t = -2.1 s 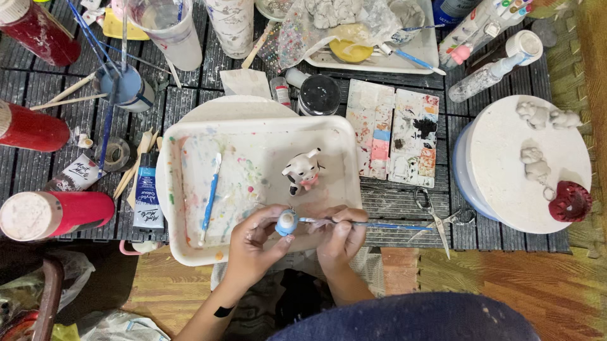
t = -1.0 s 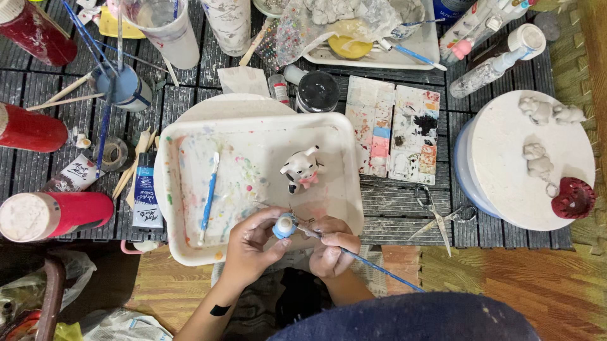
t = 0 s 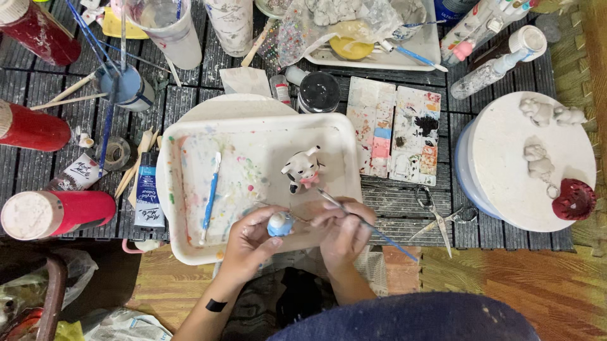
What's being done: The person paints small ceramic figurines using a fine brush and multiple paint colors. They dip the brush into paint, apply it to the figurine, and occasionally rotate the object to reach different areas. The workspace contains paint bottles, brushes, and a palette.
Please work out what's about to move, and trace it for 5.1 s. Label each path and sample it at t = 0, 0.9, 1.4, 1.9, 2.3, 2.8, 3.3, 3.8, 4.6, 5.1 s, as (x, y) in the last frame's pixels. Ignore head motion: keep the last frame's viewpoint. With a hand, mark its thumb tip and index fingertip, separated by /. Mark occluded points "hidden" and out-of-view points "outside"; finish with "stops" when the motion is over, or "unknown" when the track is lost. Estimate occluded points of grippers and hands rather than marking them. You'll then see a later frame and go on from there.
paint-stained blue fine brush: (368, 225) (349, 222) (364, 222) (371, 221) (354, 213) (361, 229) (364, 235) (368, 231) (363, 228) (361, 233)
left hand: (280, 241)/(283, 212) (274, 241)/(278, 212) (277, 243)/(283, 215) (270, 242)/(283, 221) (255, 238)/(277, 224) (263, 241)/(280, 223) stops
right hand: (352, 216)/(346, 206) (307, 214)/(322, 204) (326, 210)/(347, 203) (329, 208)/(350, 202) (325, 203)/(324, 194) (329, 234)/(328, 223) (326, 235)/(326, 226) (336, 232)/(333, 222) (331, 229)/(326, 224) (332, 235)/(327, 228)

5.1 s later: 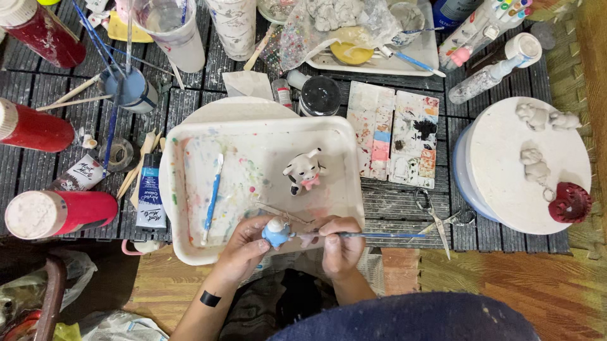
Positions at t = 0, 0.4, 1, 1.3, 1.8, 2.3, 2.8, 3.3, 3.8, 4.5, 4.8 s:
small blue and white figurine: (275, 231) (274, 224) (278, 217) (279, 216) (266, 225) (255, 216) (266, 218) (253, 229) (243, 233) (244, 240) (236, 241)
paint-stained blue fine brush: (360, 235) (369, 221) (364, 228) (363, 243) (369, 235) (356, 230) (336, 237) (338, 237) (342, 235) (361, 216) (357, 191)
left hand: (266, 243)/(280, 223) (277, 241)/(271, 213) (278, 226)/(263, 211) (278, 227)/(262, 212) (272, 231)/(253, 216) (257, 231)/(253, 207) (270, 236)/(263, 209) (255, 229)/(233, 223) (245, 235)/(226, 233) (230, 247)/(229, 237) (224, 241)/(219, 237)
right hand: (332, 237)/(326, 229) (346, 215)/(343, 207) (343, 223)/(341, 215) (338, 234)/(343, 226) (345, 226)/(346, 219) (330, 220)/(334, 213) (321, 213)/(312, 204) (321, 209)/(313, 198) (326, 213)/(319, 201) (345, 215)/(346, 209) (329, 196)/(324, 200)

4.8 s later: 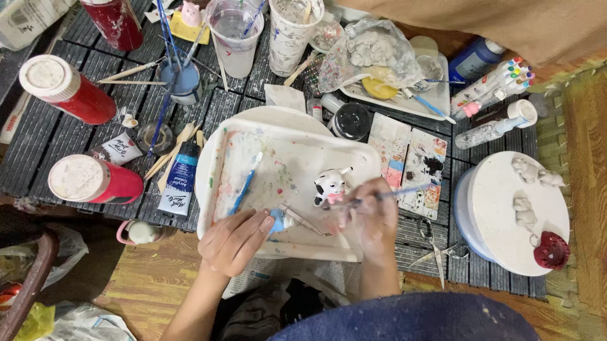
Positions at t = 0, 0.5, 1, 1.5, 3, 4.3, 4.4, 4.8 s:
small blue and white figurine: (280, 221) (286, 220) (292, 221) (294, 221) (232, 188) (229, 187) (230, 186) (236, 188)
paint-stained blue fine brush: (387, 195) (347, 170) (342, 168) (348, 168) (177, 34) hidden hidden hidden
dark blue fine brush: (161, 114) (161, 114) (161, 114) (161, 114) (161, 114) (154, 45) (160, 44) (180, 35)
left hand: (266, 220)/(268, 213) (269, 229)/(273, 215) (275, 227)/(279, 216) (275, 230)/(281, 217) (241, 202)/(226, 178) (237, 198)/(227, 178) (238, 199)/(228, 178) (242, 200)/(232, 179)
right hand: (361, 196)/(355, 200) (329, 181)/(325, 183) (329, 181)/(323, 190) (333, 180)/(327, 187) (183, 49)/(189, 42) (165, 57)/(164, 44) (176, 54)/(181, 43) (187, 12)/outside

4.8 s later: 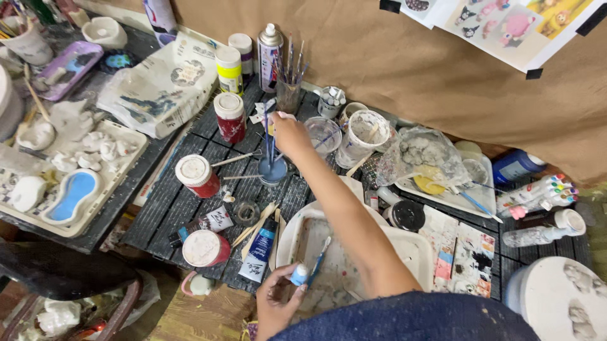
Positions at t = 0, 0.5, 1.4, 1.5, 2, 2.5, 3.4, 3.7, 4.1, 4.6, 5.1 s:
small blue and white figurine: (300, 275) (303, 275) (301, 274) (298, 274) (321, 287) (320, 281) (338, 289) (343, 290) (354, 296) (371, 308) (371, 309)
dark blue fine brush: (273, 147) (274, 124) (266, 131) (274, 129) (511, 207) (486, 245) (481, 248) (485, 249) (528, 316) (463, 326) outside
left hand: (304, 288)/(298, 266) (307, 289)/(300, 267) (306, 288)/(299, 266) (303, 287)/(296, 267) (324, 300)/(320, 276) (324, 290)/(318, 270) (342, 300)/(335, 278) (346, 302)/(339, 279) (361, 308)/(352, 284) (364, 313)/(362, 301) (360, 310)/(363, 304)
right hand: (278, 129)/(274, 121) (274, 109)/(280, 95) (271, 110)/(273, 106) (278, 103)/(285, 101) (539, 207)/(507, 194) (482, 241)/(477, 240) (474, 245)/(469, 241) (472, 247)/(470, 243) (509, 290)/(508, 294) (457, 322)/(453, 320) outside

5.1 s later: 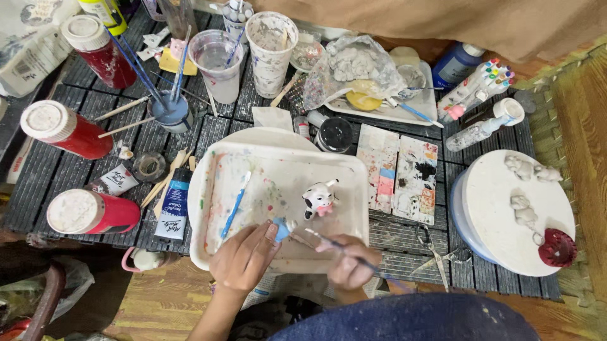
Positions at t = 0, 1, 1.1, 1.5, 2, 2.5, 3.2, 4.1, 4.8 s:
dark blue fine brush: (358, 259) (342, 263) stops
right hand: (351, 258)/(344, 249) (330, 259)/(334, 248) (331, 260)/(333, 249) (330, 262)/(331, 251) (335, 263)/(335, 254) (330, 263)/(331, 252) (335, 266)/(334, 257) (332, 256)/(330, 247) (336, 262)/(337, 254)

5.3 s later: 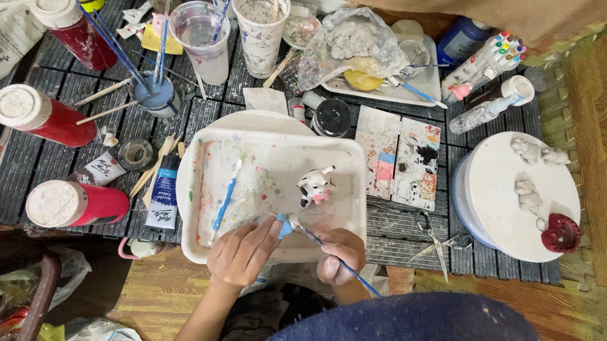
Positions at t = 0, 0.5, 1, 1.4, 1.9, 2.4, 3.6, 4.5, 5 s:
small blue and white figurine: (285, 224) (285, 226) (281, 222) (255, 213) (263, 201) (264, 170) (273, 188) stops
dark blue fine brush: (339, 260) (339, 262) (343, 259) (344, 243) (339, 228) (346, 206) (342, 212) (342, 211) (347, 206)
left hand: (275, 230)/(275, 221) (277, 229)/(275, 221) (275, 227)/(268, 220) (258, 229)/(244, 206) (267, 217)/(261, 197) (262, 183)/(267, 173) (271, 205)/(271, 191) stops
right hand: (331, 254)/(330, 243) (330, 256)/(328, 245) (342, 258)/(341, 247) (335, 241)/(337, 232) (322, 218)/(321, 210) (323, 193)/(324, 184) (312, 205)/(311, 199) (311, 203)/(309, 198) (322, 197)/(320, 193)

